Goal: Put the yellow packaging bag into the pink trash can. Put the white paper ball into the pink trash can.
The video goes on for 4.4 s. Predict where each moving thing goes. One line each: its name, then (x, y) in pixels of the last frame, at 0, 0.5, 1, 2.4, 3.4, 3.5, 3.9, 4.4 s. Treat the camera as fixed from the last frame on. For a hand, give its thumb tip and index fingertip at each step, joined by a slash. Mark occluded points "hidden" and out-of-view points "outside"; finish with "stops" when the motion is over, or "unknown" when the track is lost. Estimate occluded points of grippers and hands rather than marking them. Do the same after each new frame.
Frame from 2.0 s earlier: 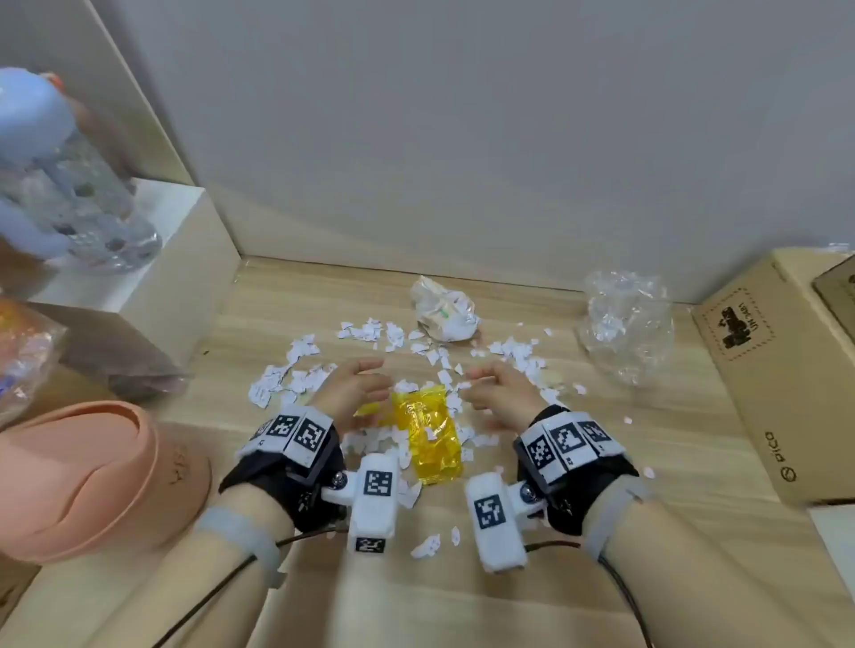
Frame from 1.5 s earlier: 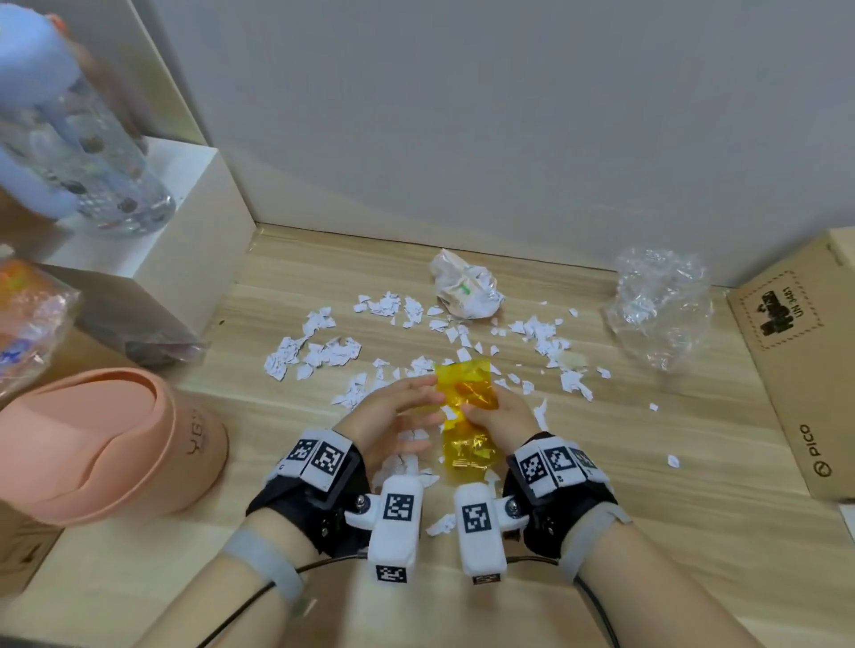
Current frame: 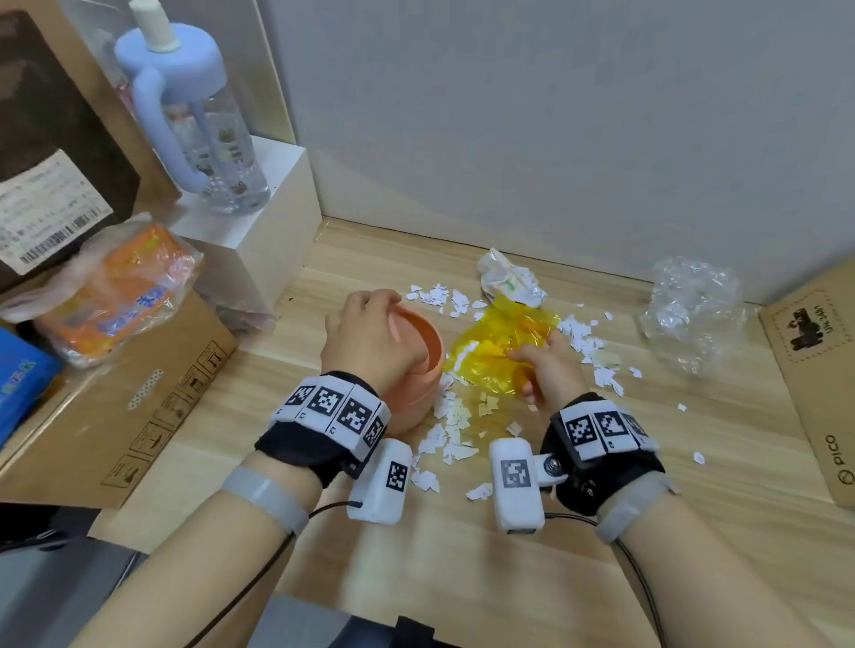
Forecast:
yellow packaging bag: (497, 345) (424, 343) hidden hidden hidden hidden hidden hidden
pink trash can: (413, 367) (412, 383) (404, 373) (420, 319) (399, 378) (405, 373) (402, 378) (416, 361)
white paper ball: (510, 279) (510, 279) (510, 279) (496, 285) (413, 328) hidden hidden hidden
left hand: (415, 348)/(400, 295) (427, 348)/(399, 295) (410, 355)/(407, 307) (414, 302)/(419, 275) (418, 350)/(421, 298) (413, 355)/(422, 300) (415, 354)/(422, 300) (419, 340)/(418, 297)
right hand: (510, 354)/(519, 333) (449, 361)/(415, 339) (392, 401)/(443, 395) (526, 297)/(515, 288) (412, 356)/(415, 362) (401, 367)/(399, 351) (406, 374)/(422, 380) (459, 365)/(450, 340)

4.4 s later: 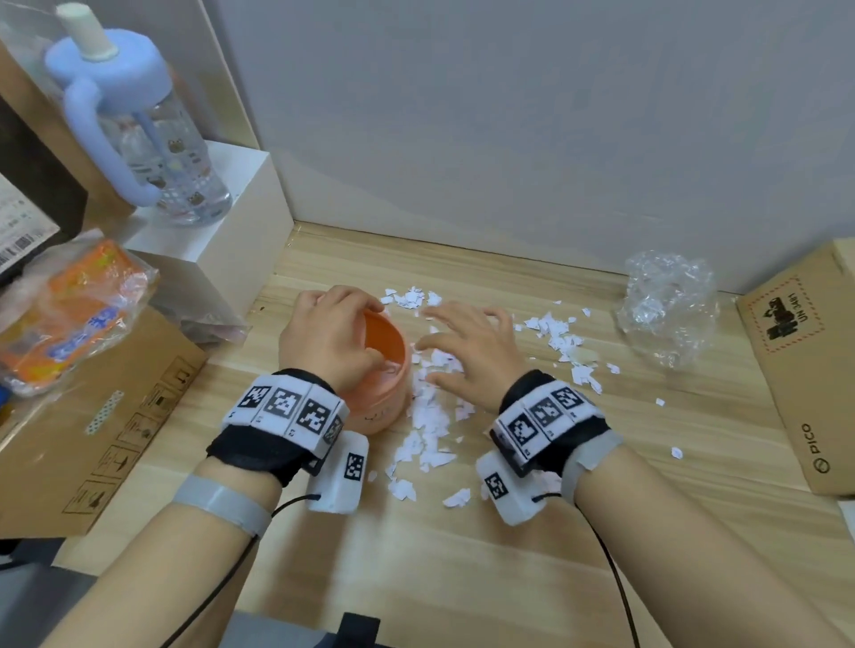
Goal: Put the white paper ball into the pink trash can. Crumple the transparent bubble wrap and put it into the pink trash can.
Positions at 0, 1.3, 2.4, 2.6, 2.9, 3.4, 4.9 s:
pink trash can: (379, 373) (372, 327) (372, 327) (372, 327) (372, 327) (372, 327) (348, 383)
transparent bubble wrap: (668, 307) (533, 291) (514, 313) (512, 304) (481, 279) (456, 310) (366, 334)
left hand: (382, 351)/(381, 307) (571, 337)/(520, 298) (582, 363)/(578, 283) (545, 347)/(564, 304) (494, 304)/(509, 275) (469, 296)/(494, 302) (364, 366)/(342, 288)
right hand: (425, 374)/(415, 348) (505, 378)/(508, 333) (488, 322)/(519, 304) (480, 349)/(514, 272) (466, 352)/(492, 229) (468, 326)/(456, 254) (365, 356)/(370, 327)

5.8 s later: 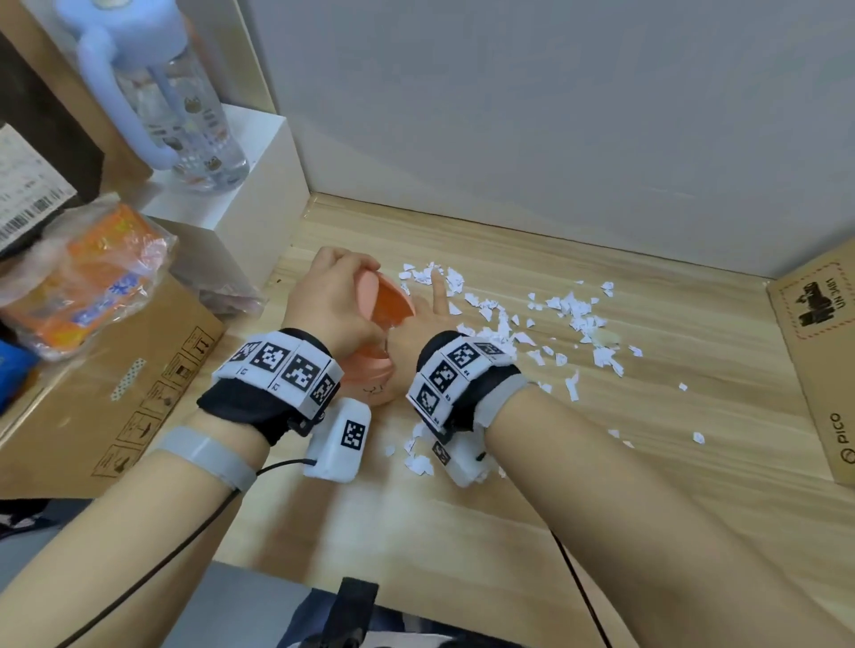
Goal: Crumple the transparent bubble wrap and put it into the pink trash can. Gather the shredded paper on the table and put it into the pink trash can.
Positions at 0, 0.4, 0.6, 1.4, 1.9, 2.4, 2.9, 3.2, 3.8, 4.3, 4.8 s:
pink trash can: (377, 341) (366, 336) (360, 329) (357, 314) (290, 306) (266, 314) (298, 310) (318, 296) (302, 290) stops
shredded white paper: (514, 334) (514, 334) (514, 334) (514, 334) (514, 334) (514, 334) (464, 297) (465, 337) (516, 314) (541, 336) (517, 345)
left hand: (386, 340)/(377, 263) (372, 330)/(380, 263) (358, 324)/(376, 263) (354, 316)/(366, 257) (281, 286)/(278, 230) (252, 303)/(250, 244) (290, 293)/(284, 235) (309, 281)/(312, 222) (468, 293)/(435, 258) (504, 323)/(511, 313) (513, 318)/(505, 280)
right hand: (376, 386)/(405, 371) (370, 374)/(387, 363) (356, 359)/(356, 325) unknown

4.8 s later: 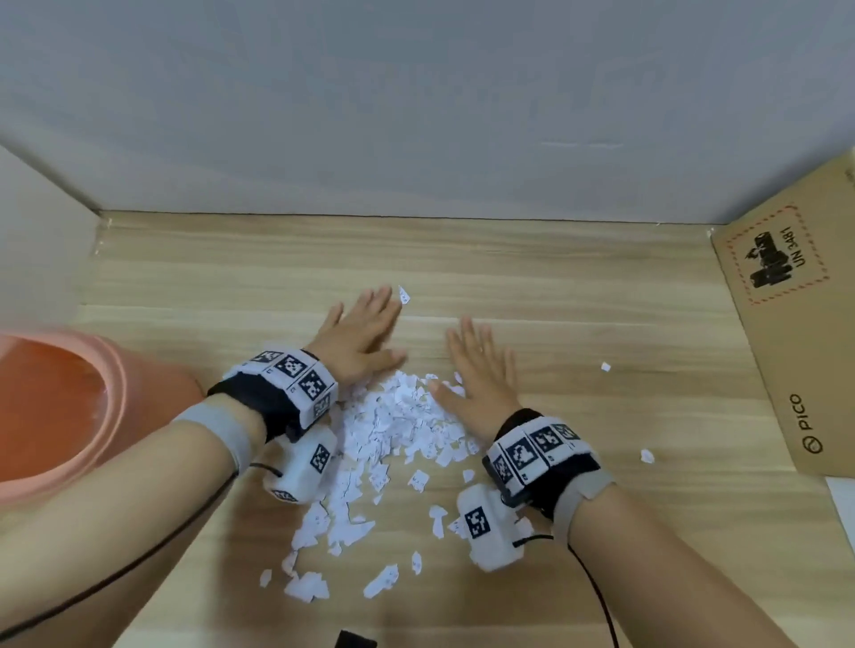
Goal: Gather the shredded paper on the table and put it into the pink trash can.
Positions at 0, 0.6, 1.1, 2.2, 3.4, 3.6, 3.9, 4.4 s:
pink trash can: (80, 408) (80, 408) (80, 408) (80, 408) (84, 409) (131, 412) (221, 419) (232, 442)
shredded white paper: (390, 434) (390, 463) (409, 470) (422, 528) (378, 486) (380, 483) (389, 497) (214, 446)
left hand: (406, 351)/(394, 292) (407, 417)/(418, 386) (351, 423)/(349, 378) outside/(297, 458) (23, 404)/outside (78, 420)/outside (172, 433)/(91, 353) (193, 452)/(118, 361)
right hand: (428, 380)/(450, 324) (430, 442)/(415, 386) (517, 414)/(528, 368) (601, 458)/(644, 424) (412, 503)/(384, 459) (434, 483)/(400, 455) (422, 449)/(407, 437) (229, 426)/(228, 429)

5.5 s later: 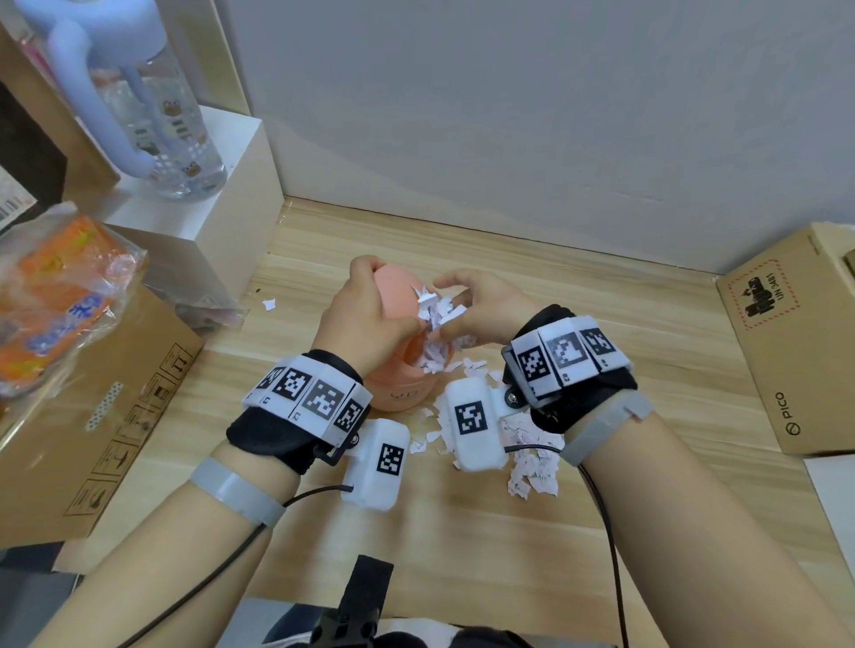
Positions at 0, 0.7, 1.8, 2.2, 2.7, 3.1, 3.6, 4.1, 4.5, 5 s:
pink trash can: (406, 343) (397, 339) (416, 338) (415, 336) (410, 338) (401, 329) (413, 335) (392, 325) stops
shredded white paper: (438, 321) (460, 429) (445, 411) (467, 419) (442, 329) (469, 440) (469, 440) (452, 413) (430, 419) (460, 437)
left hand: (420, 317)/(383, 261) (430, 319)/(390, 263) (421, 327)/(391, 262) (423, 323)/(393, 260) (417, 316)/(392, 258) (420, 317)/(390, 257) (417, 316)/(389, 256) (395, 312)/(363, 254) stops

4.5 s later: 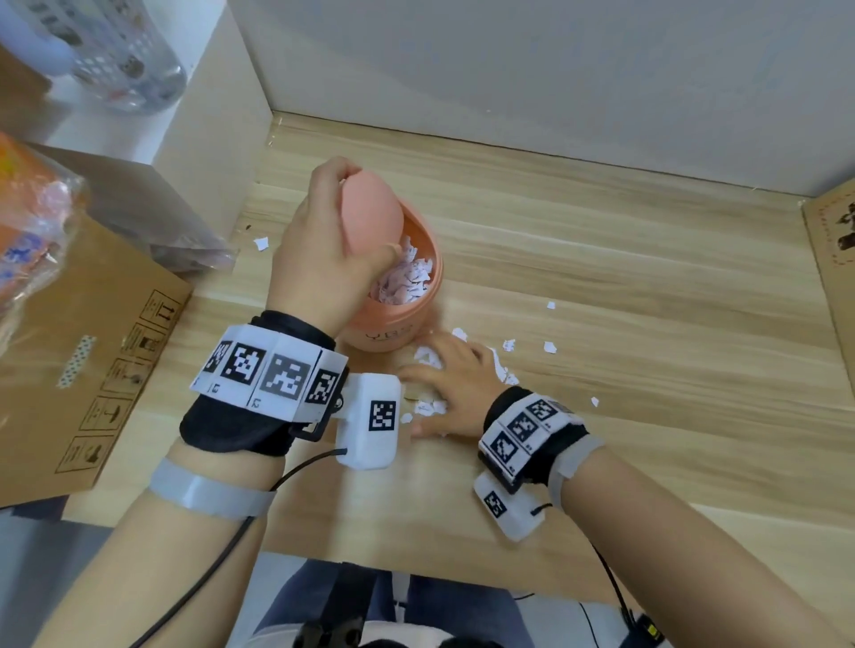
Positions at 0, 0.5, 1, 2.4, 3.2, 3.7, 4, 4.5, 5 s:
shredded white paper: (441, 377) (476, 398) (381, 275) (479, 368) (479, 402) (489, 411) (452, 403) (458, 412) (472, 331)
left hand: (397, 247)/(355, 171) (394, 247)/(354, 168) (396, 248)/(359, 169) (393, 242)/(358, 165) (394, 236)/(351, 161) (391, 234)/(348, 162) (392, 232)/(351, 160) (387, 234)/(349, 159) (387, 236)/(350, 152)
right hand: (404, 430)/(394, 377) (469, 368)/(455, 369) (405, 252)/(397, 252) (508, 315)/(521, 283) (484, 408)/(477, 370) (489, 447)/(535, 379) (434, 446)/(438, 358) (469, 438)/(441, 394) (470, 336)/(461, 332)

